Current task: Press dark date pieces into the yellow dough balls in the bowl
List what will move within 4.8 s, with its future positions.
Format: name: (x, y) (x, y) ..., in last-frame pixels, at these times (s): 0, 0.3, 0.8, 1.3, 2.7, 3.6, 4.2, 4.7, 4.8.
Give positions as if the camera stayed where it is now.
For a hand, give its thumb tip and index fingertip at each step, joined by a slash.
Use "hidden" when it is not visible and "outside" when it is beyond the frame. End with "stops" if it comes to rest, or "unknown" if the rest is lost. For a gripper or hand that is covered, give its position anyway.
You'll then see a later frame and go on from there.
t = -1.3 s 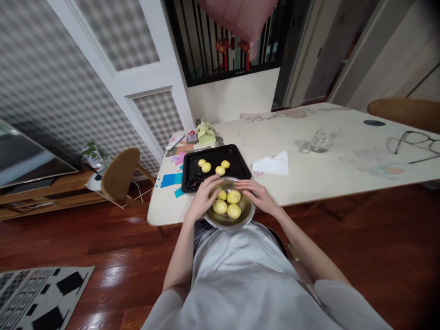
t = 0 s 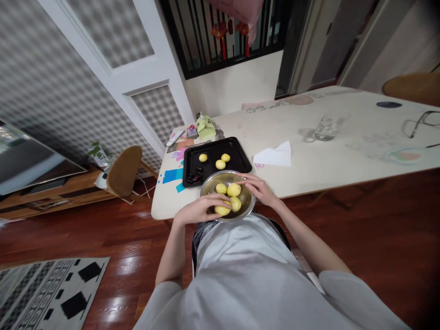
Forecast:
yellow dough ball: (220, 164) (220, 164) (220, 164) (220, 164) (227, 193) stops
left hand: (225, 217)/(233, 210) (226, 212)/(230, 209) (223, 206)/(236, 205) (231, 213)/(238, 206) (222, 198)/(224, 196) (229, 200)/(233, 190) (228, 200)/(235, 189) (226, 201)/(229, 176) (226, 201)/(229, 176)
right hand: (245, 185)/(235, 184) (246, 185)/(235, 184) (246, 184)/(235, 184) (238, 168)/(231, 166) (229, 202)/(221, 187) (241, 192)/(228, 189) (238, 191)/(229, 187) (233, 199)/(227, 190) (232, 201)/(225, 190)

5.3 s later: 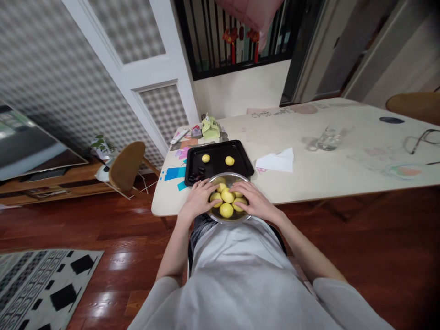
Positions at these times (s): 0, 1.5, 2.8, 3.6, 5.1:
yellow dough ball: (230, 160) (229, 161) (232, 183) stops
yellow dough ball: (206, 158) (206, 158) (205, 158) (213, 178) (216, 184)
left hand: (220, 201)/(221, 186) (229, 199)/(232, 183) (207, 165)/(209, 156) (215, 181)/(219, 175) (229, 229)/(235, 194)
right hand: (234, 203)/(228, 193) (235, 166)/(225, 161) (247, 190)/(237, 184) (248, 189)/(236, 186) (245, 193)/(239, 191)

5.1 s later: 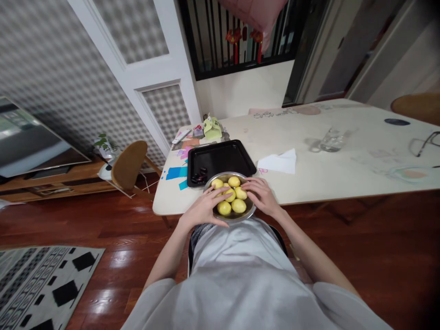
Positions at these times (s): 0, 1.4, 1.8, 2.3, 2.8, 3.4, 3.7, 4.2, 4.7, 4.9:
dark date piece: hidden hidden hidden hidden hidden (221, 187) (220, 189) (223, 196) (223, 194) (222, 191)
left hand: (229, 229)/(236, 193) (195, 178)/(199, 171) (194, 175)/(199, 172) (192, 174)/(196, 171) (193, 171)/(197, 167) (220, 190)/(224, 186) (220, 194)/(226, 189) (214, 195)/(218, 194) (218, 193)/(221, 192) (216, 187)/(218, 186)

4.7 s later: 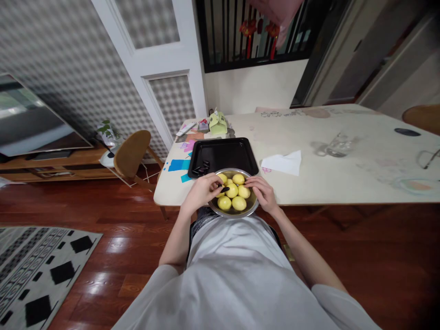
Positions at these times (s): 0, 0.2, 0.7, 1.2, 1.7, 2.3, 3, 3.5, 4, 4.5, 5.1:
dark date piece: hidden hidden hidden hidden hidden hidden hidden hidden hidden (197, 166) (219, 188)
left hand: (221, 188)/(224, 188) (219, 182)/(221, 181) (225, 184)/(228, 183) (219, 188)/(222, 187) (223, 189)/(225, 187) (222, 188)/(225, 187) (221, 196)/(225, 195) (220, 191)/(226, 194) (194, 170)/(200, 166) (196, 168)/(201, 165) (220, 189)/(224, 188)

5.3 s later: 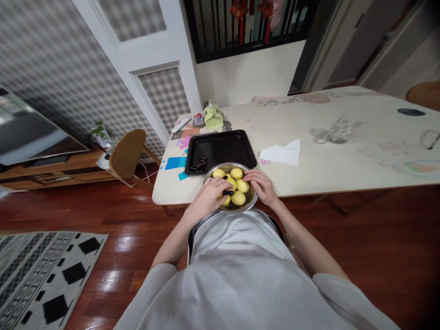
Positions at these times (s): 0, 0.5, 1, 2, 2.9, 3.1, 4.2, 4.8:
dark date piece: hidden hidden (198, 165) (226, 181) (236, 190) stops
dark date piece: hidden hidden hidden hidden hidden hidden (202, 162) (228, 174)
left hand: (226, 195)/(233, 192) (227, 196)/(235, 191) (196, 170)/(202, 164) (229, 182)/(234, 171) (226, 180)/(230, 170) (192, 168)/(199, 159) (198, 166)/(204, 160) (229, 174)/(236, 166)

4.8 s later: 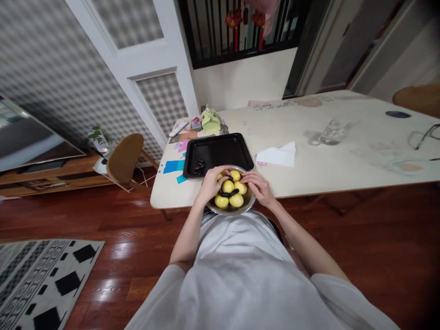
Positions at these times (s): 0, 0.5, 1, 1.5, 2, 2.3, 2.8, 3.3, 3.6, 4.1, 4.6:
dark date piece: hidden hidden hidden hidden (197, 171) (206, 169) (235, 182) stops
left hand: (227, 177)/(233, 169) (207, 168)/(215, 161) (198, 172)/(201, 170) (188, 178)/(200, 173) (192, 174)/(200, 172) (205, 171)/(213, 169) (235, 182)/(244, 182) (235, 183)/(241, 180) (232, 183)/(237, 177) (195, 172)/(203, 164) (194, 171)/(202, 166)

